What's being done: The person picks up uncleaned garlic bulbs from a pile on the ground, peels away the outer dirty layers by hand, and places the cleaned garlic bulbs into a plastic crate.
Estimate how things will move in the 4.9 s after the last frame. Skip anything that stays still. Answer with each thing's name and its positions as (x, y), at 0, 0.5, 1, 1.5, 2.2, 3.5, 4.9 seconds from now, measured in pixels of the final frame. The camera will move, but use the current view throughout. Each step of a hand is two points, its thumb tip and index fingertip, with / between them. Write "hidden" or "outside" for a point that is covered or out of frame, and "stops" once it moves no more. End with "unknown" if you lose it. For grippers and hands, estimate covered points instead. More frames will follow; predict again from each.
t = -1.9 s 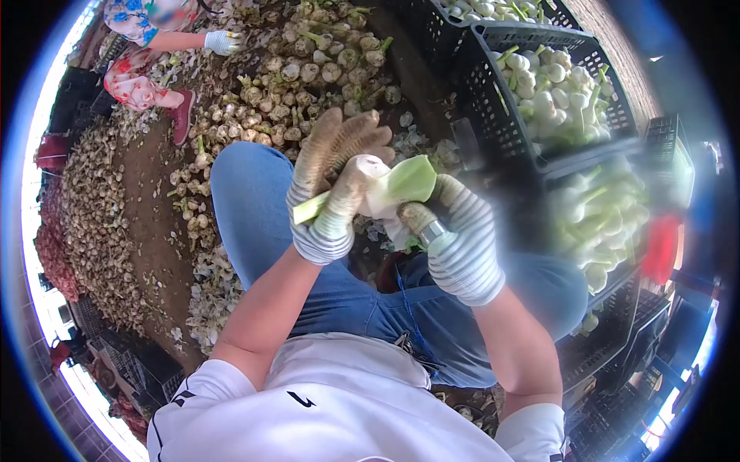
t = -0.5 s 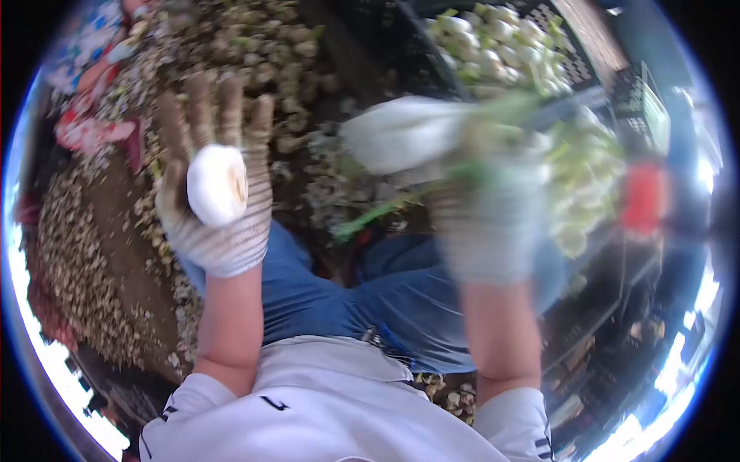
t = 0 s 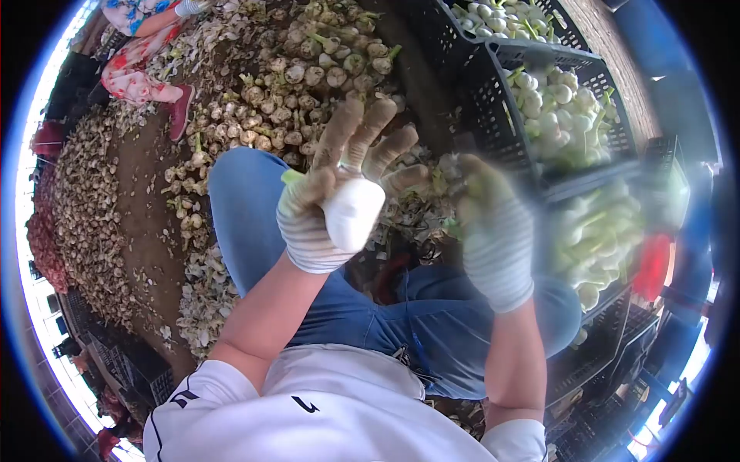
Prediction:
garlic bulb with green stem: (353, 211) (390, 202) (371, 195) hidden hidden hidden hidden
left hand: (317, 172)/(355, 98) (389, 228)/(357, 146) (336, 165)/(353, 134) (628, 356)/(638, 314) (318, 121)/(327, 107) (388, 248)/(387, 199) (391, 254)/(391, 194)
right hand: (459, 208)/(463, 169) (395, 242)/(410, 187) (405, 238)/(417, 226) (384, 274)/(384, 258) (377, 286)/(381, 268) (411, 212)/(396, 212) (415, 225)/(400, 216)

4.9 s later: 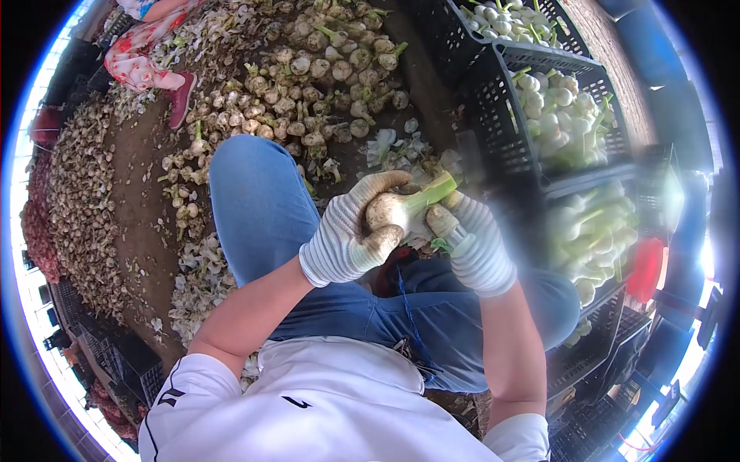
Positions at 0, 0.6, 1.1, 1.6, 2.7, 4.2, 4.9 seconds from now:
garlic bulb with green stem: (390, 214) (391, 212) (394, 218) (389, 212) (394, 225) (394, 248) (351, 209)
left hand: (405, 236)/(404, 178) (367, 192)/(402, 181) (376, 196)/(413, 202) (404, 225)/(394, 152) (396, 260)/(409, 190) (399, 259)/(381, 172) (333, 165)/(352, 147)
right hand: (429, 208)/(412, 201) (434, 230)/(417, 217) (431, 216)/(423, 212) (418, 216)/(411, 197) (439, 212)/(444, 197) (403, 251)/(392, 217) (495, 175)/(499, 152)

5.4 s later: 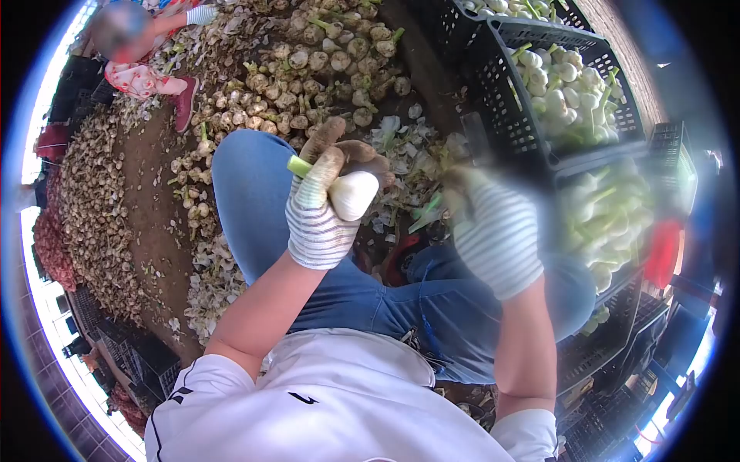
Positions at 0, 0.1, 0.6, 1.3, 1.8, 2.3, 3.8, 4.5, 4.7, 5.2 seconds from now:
garlic bulb with green stem: (353, 194) (362, 195) (485, 88) hidden hidden hidden hidden hidden hidden hidden
small garlic bulb with stem: hidden hidden hidden hidden (405, 115) (416, 167) (421, 198) (431, 202) (433, 204) (424, 202)
left hand: (328, 155)/(336, 122) (340, 158)/(347, 124) (509, 81)/(496, 73) (347, 163)/(344, 141) (412, 105)/(414, 96) (427, 208)/(405, 131) (432, 241)/(409, 174) (449, 240)/(419, 179) (449, 243)/(423, 179) (388, 178)/(439, 163)
right hand: (455, 196)/(454, 182) (452, 207)/(449, 190) (413, 262)/(421, 247) (424, 245)/(425, 214) (427, 222)/(437, 188) (472, 174)/(449, 158) (460, 195)/(442, 170) (461, 200)/(456, 189) (471, 200)/(467, 189) (453, 210)/(446, 190)

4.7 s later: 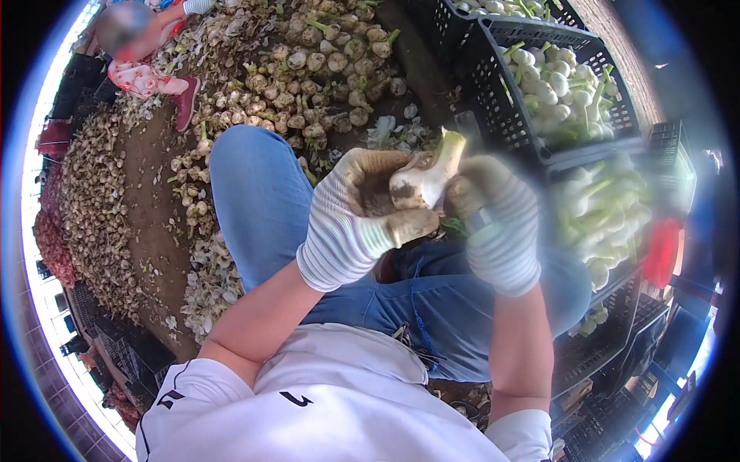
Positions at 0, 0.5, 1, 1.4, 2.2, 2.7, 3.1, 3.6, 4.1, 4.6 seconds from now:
small garlic bulb with stem: (415, 187) (406, 185) (402, 182) (400, 181) (388, 170) (352, 152) (352, 136) (379, 145) (389, 150) (370, 161)
left hand: (431, 225)/(406, 164) (368, 157)/(423, 149) (398, 148)/(418, 139) (366, 128)/(417, 140) (423, 177)/(405, 133) (324, 111)/(384, 104) (320, 112)/(355, 97) (361, 132)/(368, 120) (373, 141)/(374, 123) (332, 126)/(385, 126)
right hand: (453, 182)/(450, 173) (434, 191)/(428, 173) (420, 188)/(419, 174) (414, 193)/(408, 163) (427, 188)/(420, 158) (418, 190)/(412, 172) (480, 173)/(448, 146) (388, 178)/(403, 130) (403, 172)/(406, 153) (459, 154)/(442, 152)

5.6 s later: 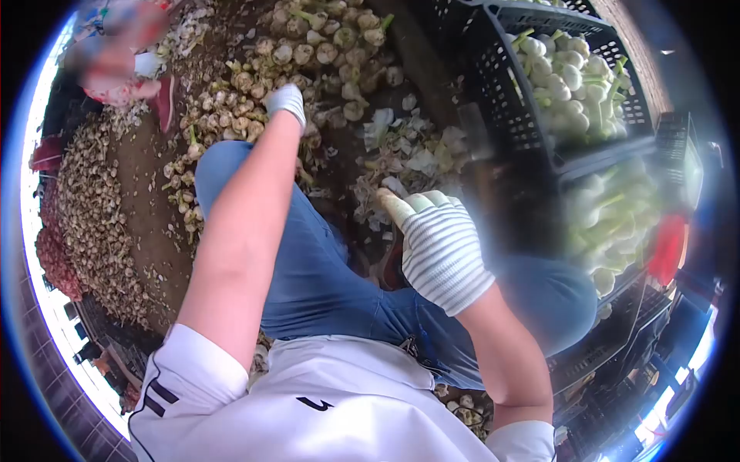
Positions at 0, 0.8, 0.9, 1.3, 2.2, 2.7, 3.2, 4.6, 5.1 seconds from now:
large garlic bulb with stem: (353, 111) (363, 101) (397, 93) (391, 341) (356, 399) (316, 332) (279, 355) (283, 371) (316, 368)
left hand: (308, 84)/(301, 87) (373, 109)/(362, 102) (389, 94)/(388, 95) (438, 237)/(422, 136) (423, 262)/(418, 173) (411, 256)/(398, 176) (342, 216)/(397, 178) (368, 249)/(388, 171) (399, 232)/(386, 177)
right hand: (403, 237)/(389, 203) (400, 212)/(401, 183) (421, 192)/(431, 152) (443, 197)/(431, 156) (441, 213)/(424, 208) (415, 209)/(408, 205) (433, 217)/(417, 201) (410, 223)/(405, 205) (430, 213)/(424, 193)

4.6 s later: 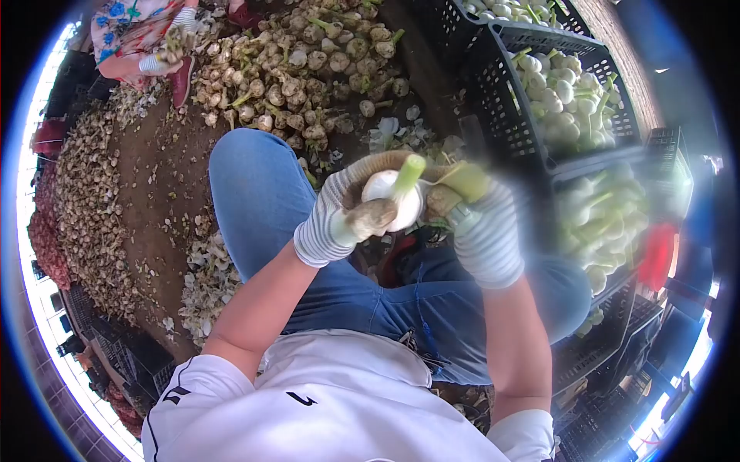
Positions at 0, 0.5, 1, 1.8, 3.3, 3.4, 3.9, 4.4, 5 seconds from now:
large garlic bulb with stem: (392, 200) (401, 188) (348, 193) (364, 139) hidden hidden hidden hidden hidden
dirty garlic bulb with stem: hidden hidden hidden hidden hidden hidden hidden (392, 96) (410, 160)
left hand: (393, 212)/(405, 155) (419, 201)/(406, 158) (315, 168)/(387, 121) (336, 124)/(379, 100) (370, 146)/(360, 143) (358, 142)/(346, 131) (329, 122)/(328, 118) (389, 86)/(393, 83) (437, 194)/(417, 127)
right hand: (427, 195)/(423, 180) (443, 190)/(439, 171) (448, 190)/(444, 171) (411, 195)/(419, 160) (402, 232)/(404, 211) (400, 234)/(400, 210) (399, 224)/(402, 201) (417, 191)/(425, 164) (463, 162)/(446, 146)

